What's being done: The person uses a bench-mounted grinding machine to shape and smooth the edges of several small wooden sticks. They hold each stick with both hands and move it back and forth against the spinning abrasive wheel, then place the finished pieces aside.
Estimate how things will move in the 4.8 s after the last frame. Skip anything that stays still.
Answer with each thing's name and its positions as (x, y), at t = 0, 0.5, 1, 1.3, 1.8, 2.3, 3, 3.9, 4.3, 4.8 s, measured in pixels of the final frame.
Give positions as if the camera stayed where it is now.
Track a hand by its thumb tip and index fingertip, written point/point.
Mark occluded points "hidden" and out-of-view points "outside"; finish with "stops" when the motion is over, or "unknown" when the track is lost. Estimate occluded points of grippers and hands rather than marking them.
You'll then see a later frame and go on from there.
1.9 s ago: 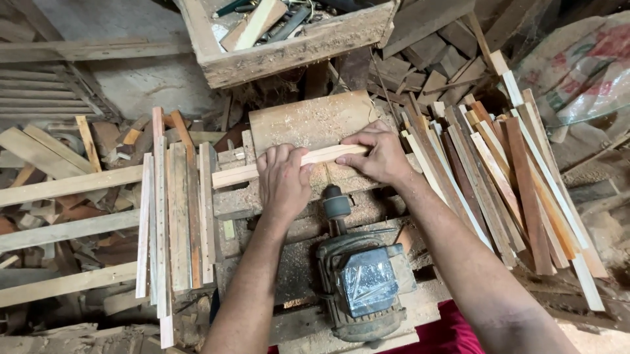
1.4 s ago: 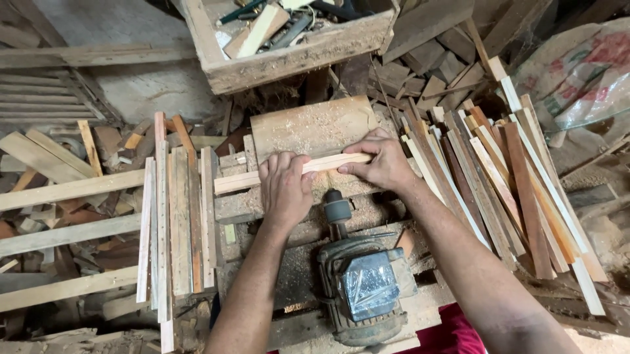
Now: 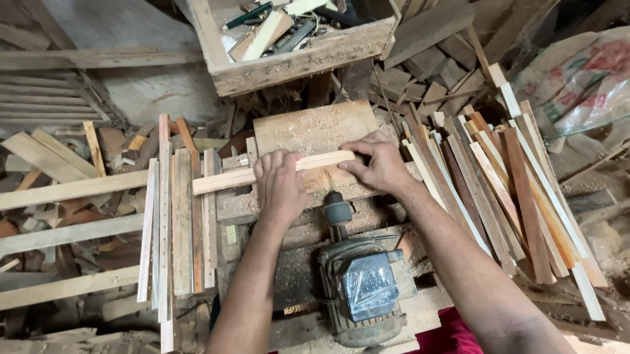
pale wooden stick pair: (275, 171) (269, 174) (271, 178) (262, 174) (255, 175) (256, 180) (280, 148) (367, 151) (383, 149) (385, 151)
left hand: (303, 173)/(299, 163) (309, 170)/(306, 163) (310, 177)/(306, 167) (304, 174)/(302, 161) (313, 173)/(308, 162) (313, 177)/(308, 165) (278, 142)/(280, 139) (307, 167)/(306, 157) (313, 172)/(316, 158) (314, 173)/(315, 161)
right hand: (341, 167)/(342, 149) (339, 170)/(340, 154) (341, 173)/(342, 159) (340, 168)/(337, 153) (335, 169)/(333, 155) (336, 173)/(335, 158) (321, 152)/(320, 116) (341, 163)/(339, 148) (339, 166)/(341, 150) (340, 168)/(343, 154)

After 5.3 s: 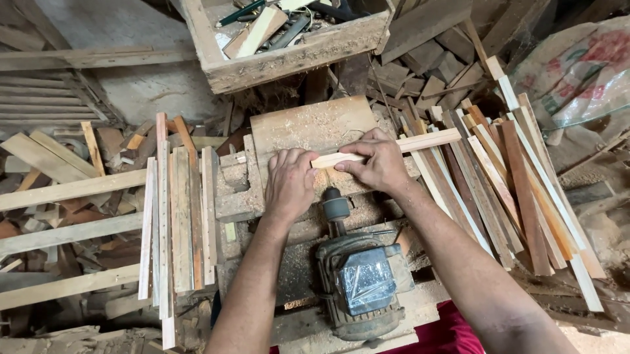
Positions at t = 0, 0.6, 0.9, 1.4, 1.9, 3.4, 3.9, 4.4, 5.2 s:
pale wooden stick pair: (385, 148) (374, 147) (374, 148) (375, 150) (363, 148) (348, 154) (350, 155) (338, 150) (332, 157)
left hand: (314, 170)/(316, 159) (308, 169)/(306, 153) (309, 169)/(306, 158) (310, 171)/(307, 160) (302, 169)/(301, 157) (310, 171)/(305, 157) (311, 171)/(305, 161) (303, 168)/(297, 156) (309, 169)/(303, 162)
right hand: (340, 165)/(343, 153) (342, 163)/(348, 146) (342, 164)/(348, 148) (342, 165)/(348, 151) (347, 161)/(352, 143) (343, 165)/(349, 148) (343, 166)/(349, 152) (348, 161)/(354, 141) (344, 166)/(351, 151)

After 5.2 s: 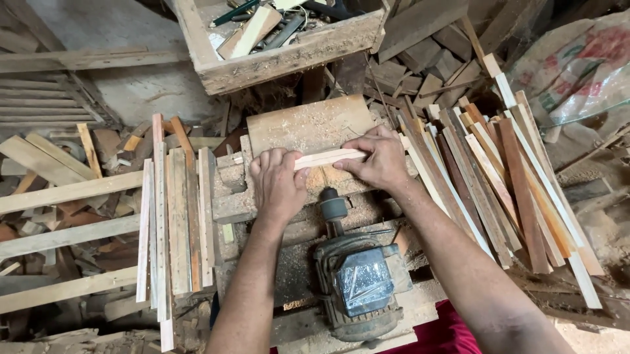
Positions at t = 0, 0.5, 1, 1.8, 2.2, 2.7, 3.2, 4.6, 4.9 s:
pale wooden stick pair: (328, 157) (323, 154) (318, 158) (317, 159) (305, 160) (304, 163) (296, 159) (282, 164) (277, 167)
right hand: (341, 166)/(347, 150) (344, 161)/(352, 139) (342, 163)/(348, 147) (342, 162)/(348, 143) (337, 164)/(343, 147) (337, 167)/(343, 150) (337, 161)/(342, 140) (336, 162)/(338, 141) (335, 165)/(338, 147)

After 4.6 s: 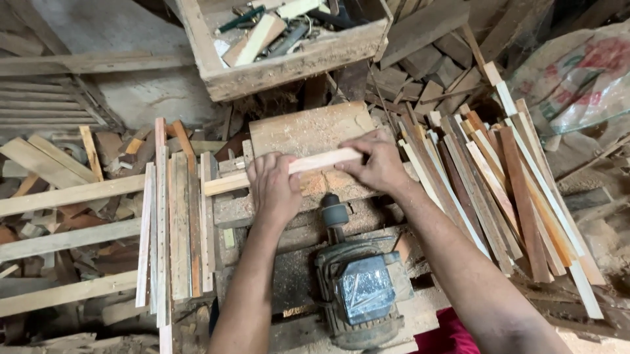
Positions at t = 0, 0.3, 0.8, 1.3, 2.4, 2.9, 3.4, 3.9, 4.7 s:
pale wooden stick pair: (285, 170) (280, 172) (280, 177) (273, 174) (267, 180) (253, 177) (253, 180) (253, 182) (252, 188)
left hand: (298, 176)/(296, 163) (306, 175)/(302, 163) (306, 176)/(303, 167) (302, 176)/(296, 163) (306, 180)/(305, 167) (311, 172)/(304, 161) (310, 173)/(303, 164) (309, 173)/(304, 168) (308, 187)/(302, 172)
right hand: (338, 168)/(341, 147) (337, 172)/(340, 153) (338, 174)/(342, 157) (338, 169)/(340, 146) (338, 175)/(338, 159) (334, 170)/(332, 154) (334, 170)/(333, 156) (335, 175)/(333, 159) (330, 184)/(328, 168)

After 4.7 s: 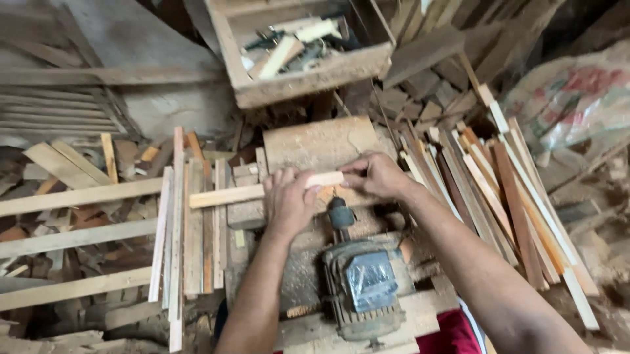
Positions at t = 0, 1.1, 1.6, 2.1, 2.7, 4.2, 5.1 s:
pale wooden stick pair: (267, 189) (264, 190) (264, 189) (264, 188) (263, 189) (207, 224) (207, 224)
left hand: (318, 190)/(313, 176) (315, 191)/(306, 170) (320, 187)/(312, 176) (319, 186)/(312, 177) (320, 186)/(311, 176) (346, 94)/(314, 44) (447, 211)/(440, 189)
right hand: (339, 186)/(337, 172) (345, 172)/(361, 175) (328, 220)/(347, 220) (327, 213)/(334, 217) (327, 218)/(344, 222) (322, 10)/outside (480, 206)/(482, 201)

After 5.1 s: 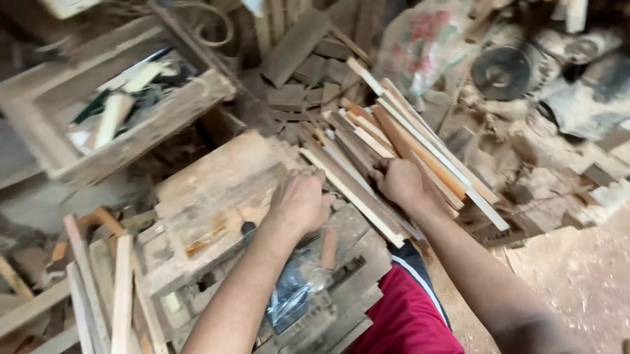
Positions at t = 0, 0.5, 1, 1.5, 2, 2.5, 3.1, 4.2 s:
thin brown wooden stick: (379, 169) (379, 169) (376, 171) (336, 169) (258, 175) (265, 173) (271, 172) (275, 175)
left hand: (330, 198)/(323, 178) (371, 211)/(361, 201) (367, 208)/(358, 206) (297, 175)/(288, 144) (208, 211)/(210, 206) (216, 215)/(213, 206) (218, 216)/(216, 208) (220, 217)/(221, 211)
right hand: (374, 173)/(374, 167) (384, 177)/(389, 177) (383, 183)/(382, 178) (346, 170)/(344, 164) (263, 178)/(260, 173) (239, 198)/(241, 185) (243, 198)/(248, 188) (245, 201)/(252, 192)

